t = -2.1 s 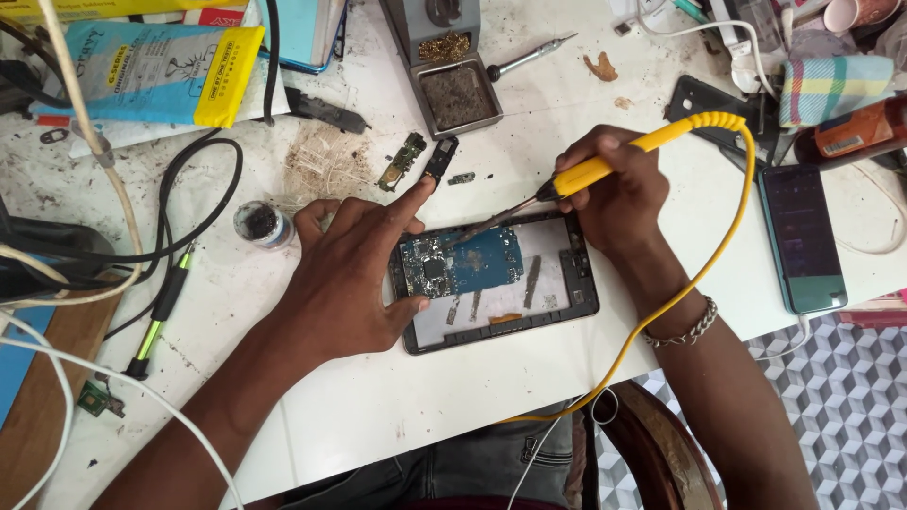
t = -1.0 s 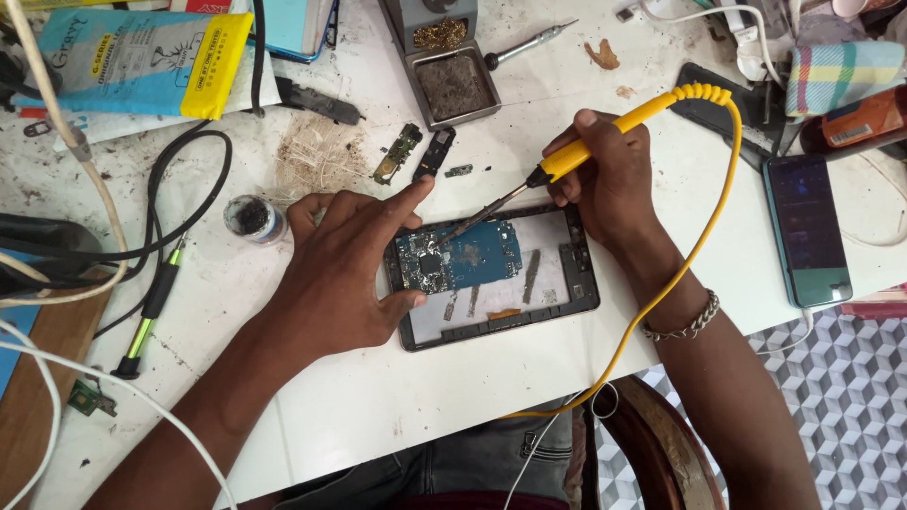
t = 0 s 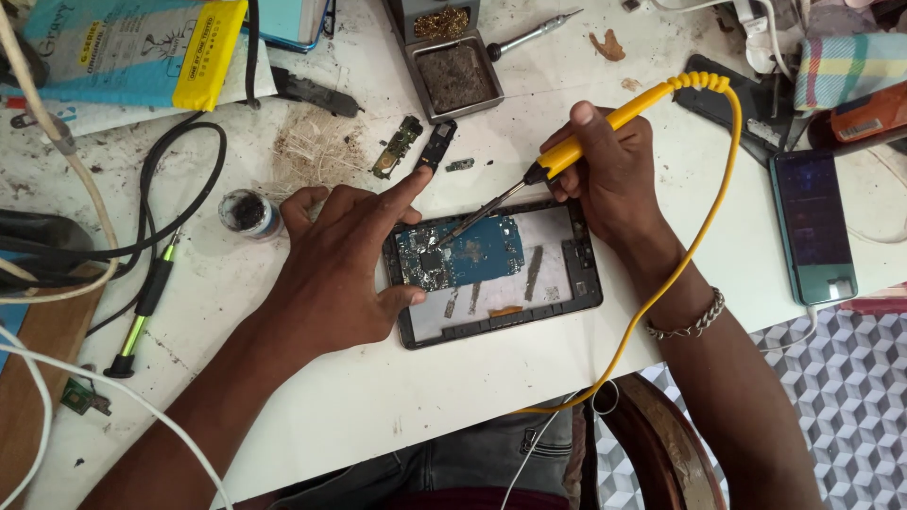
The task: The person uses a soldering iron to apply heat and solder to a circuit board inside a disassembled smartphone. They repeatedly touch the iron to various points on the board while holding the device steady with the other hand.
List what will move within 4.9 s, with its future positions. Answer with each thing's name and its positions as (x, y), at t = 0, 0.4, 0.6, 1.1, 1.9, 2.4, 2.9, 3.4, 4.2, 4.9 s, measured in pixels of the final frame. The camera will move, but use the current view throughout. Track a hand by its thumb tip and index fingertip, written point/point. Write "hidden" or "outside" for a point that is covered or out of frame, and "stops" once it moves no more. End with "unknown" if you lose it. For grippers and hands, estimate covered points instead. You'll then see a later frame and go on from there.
left hand: (421, 306)/(421, 171) (421, 306)/(423, 174) (420, 307)/(420, 174) (420, 306)/(419, 173) (420, 308)/(425, 176) (429, 316)/(433, 201) (428, 307)/(422, 227) (429, 302)/(422, 209) (427, 301)/(394, 169) (421, 279)/(375, 161)
right hand: (583, 105)/(551, 154) (586, 103)/(551, 155) (578, 111)/(550, 159) (577, 119)/(555, 159) (594, 103)/(565, 150) (590, 109)/(560, 153) (592, 108)/(559, 152) (590, 112)/(558, 152) (570, 110)/(552, 130) (567, 100)/(544, 145)

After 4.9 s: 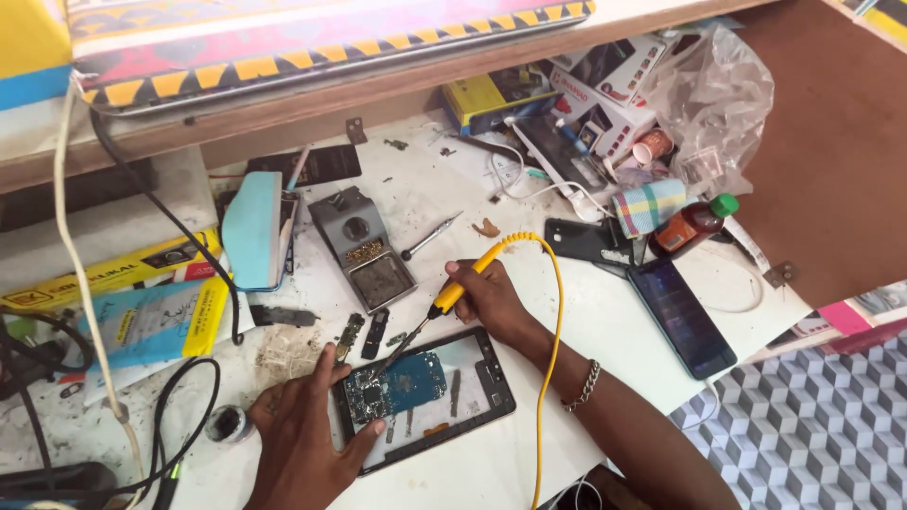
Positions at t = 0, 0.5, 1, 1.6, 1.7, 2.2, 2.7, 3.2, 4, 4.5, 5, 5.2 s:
yellow soldering iron: (452, 293) (449, 298) (450, 300) (449, 299) (451, 298) (450, 301) (449, 299) (448, 296) (446, 302) (451, 300) (458, 397) (455, 401)
blue circuit board: (397, 388) (393, 387) (391, 388) (380, 391) (385, 388) (384, 391) (377, 391) (381, 387) (384, 389) (396, 382) (392, 372) (392, 372)
left hand: (377, 426)/(322, 344) (363, 413)/(325, 353) (362, 416)/(321, 355) (353, 427)/(310, 345) (353, 423)/(307, 348) (355, 422)/(307, 346) (347, 416)/(309, 342) (353, 417)/(312, 342) (365, 425)/(315, 340) (364, 417)/(327, 358) (397, 432)/(390, 415) (385, 423)/(358, 382)
right hand: (452, 265)/(449, 297) (449, 268)/(446, 298) (450, 268)/(449, 300) (450, 267)/(449, 299) (450, 268)/(450, 299) (451, 269)/(450, 302) (450, 267)/(448, 300) (449, 267)/(448, 299) (447, 270)/(446, 302) (456, 275)/(442, 299) (453, 426)/(463, 377) (458, 423)/(463, 383)

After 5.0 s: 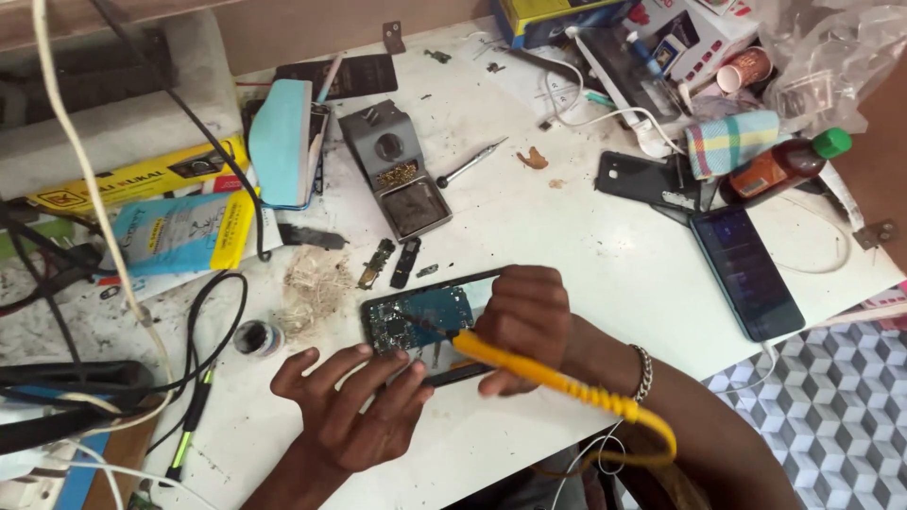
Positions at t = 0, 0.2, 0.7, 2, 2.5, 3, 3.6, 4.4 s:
yellow soldering iron: (489, 353) (485, 357) (494, 244) (513, 238) (504, 243) (498, 244) (494, 248) (500, 253)
left hand: (420, 382)/(413, 365) (407, 371)/(380, 327) (412, 372)/(362, 279) (408, 375)/(361, 273) (405, 375)/(360, 271) (413, 373)/(366, 275) (417, 376)/(370, 278) (323, 327)/(334, 286)
right hand: (483, 385)/(495, 332) (488, 381)/(495, 338) (517, 209)/(482, 241) (544, 192)/(502, 234) (535, 195)/(493, 236) (531, 198)/(488, 242) (524, 197)/(482, 243) (536, 204)/(485, 248)

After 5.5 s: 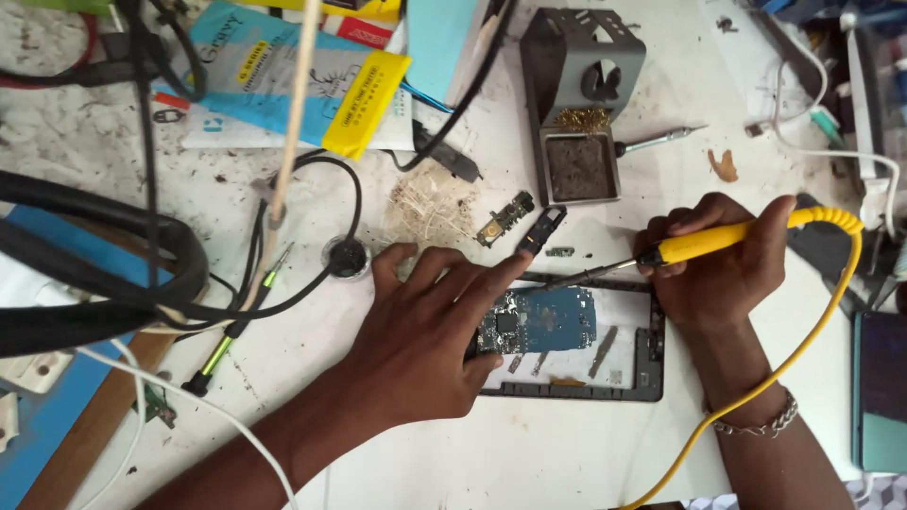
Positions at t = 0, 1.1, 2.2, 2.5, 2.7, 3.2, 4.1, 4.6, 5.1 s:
yellow soldering iron: (697, 244) (675, 250) (696, 256) (695, 256) (698, 255) (696, 258) (689, 260) (683, 261) (680, 268)
blue circuit board: (536, 320) (549, 331) (552, 337) (546, 335) stops
left hand: (492, 367)/(521, 253) (495, 372)/(544, 271) (496, 377)/(534, 254) (492, 375)/(532, 250) (491, 375)/(532, 250) (493, 374)/(530, 249) (491, 375)/(529, 250) (496, 374)/(525, 252) (496, 373)/(522, 245)
right hand: (802, 210)/(690, 252) (771, 209)/(665, 242) (795, 214)/(680, 257) (795, 216)/(680, 258) (801, 216)/(682, 259) (803, 219)/(681, 262) (797, 221)/(677, 263) (768, 222)/(671, 261) (729, 230)/(700, 266)

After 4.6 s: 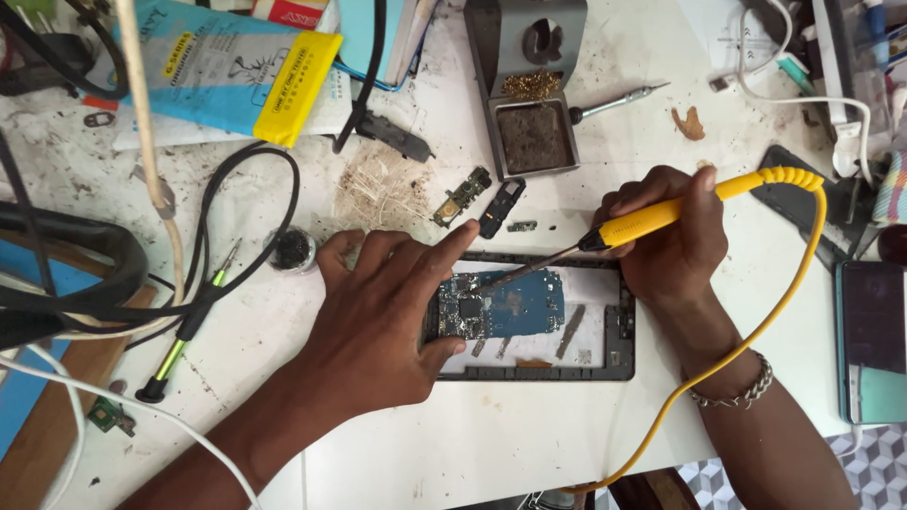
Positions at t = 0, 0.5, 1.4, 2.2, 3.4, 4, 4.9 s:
yellow soldering iron: (639, 222) (637, 230) (655, 221) (654, 223) (650, 219) (619, 225) (648, 224)
blue circuit board: (500, 305) (500, 304) (505, 305) (520, 310) (517, 307) (511, 317) (521, 318)
left hand: (458, 355)/(468, 228) (458, 354)/(465, 221) (462, 353)/(466, 227) (468, 358)/(474, 233) (465, 359)/(467, 237) (465, 357)/(446, 226) (416, 305)/(432, 252)
right hand: (717, 174)/(628, 224) (680, 186)/(657, 227) (712, 172)/(662, 221) (733, 173)/(648, 211) (732, 175)/(642, 214) (688, 160)/(613, 208) (730, 168)/(644, 214)

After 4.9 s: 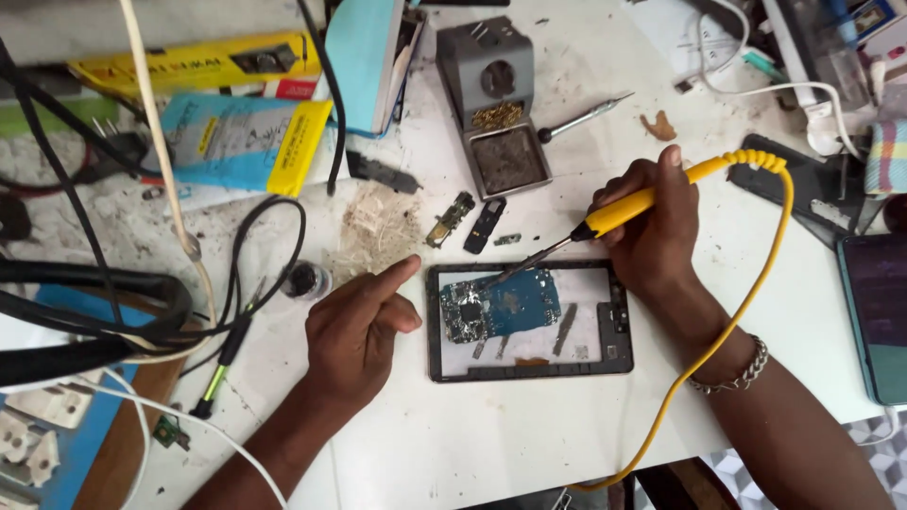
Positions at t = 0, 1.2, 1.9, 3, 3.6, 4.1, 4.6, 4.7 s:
yellow soldering iron: (621, 211) (622, 205) (615, 193) (612, 213) (610, 212) (612, 214) (611, 208) (608, 208)
blue circuit board: (500, 306) (490, 297) (495, 287) (495, 305) stops
left hand: (409, 304)/(412, 254) (371, 280)/(397, 287) (381, 300)/(399, 313) (366, 313)/(371, 310) (363, 326)/(361, 330) (379, 297)/(378, 268) (368, 289)/(377, 296) (370, 285)/(379, 290)
right hand: (683, 149)/(619, 203) (682, 148)/(633, 221) (687, 127)/(611, 189) (685, 151)/(605, 204) (684, 151)/(600, 207) (690, 153)/(606, 204) (691, 143)/(605, 202) (689, 141)/(604, 204)

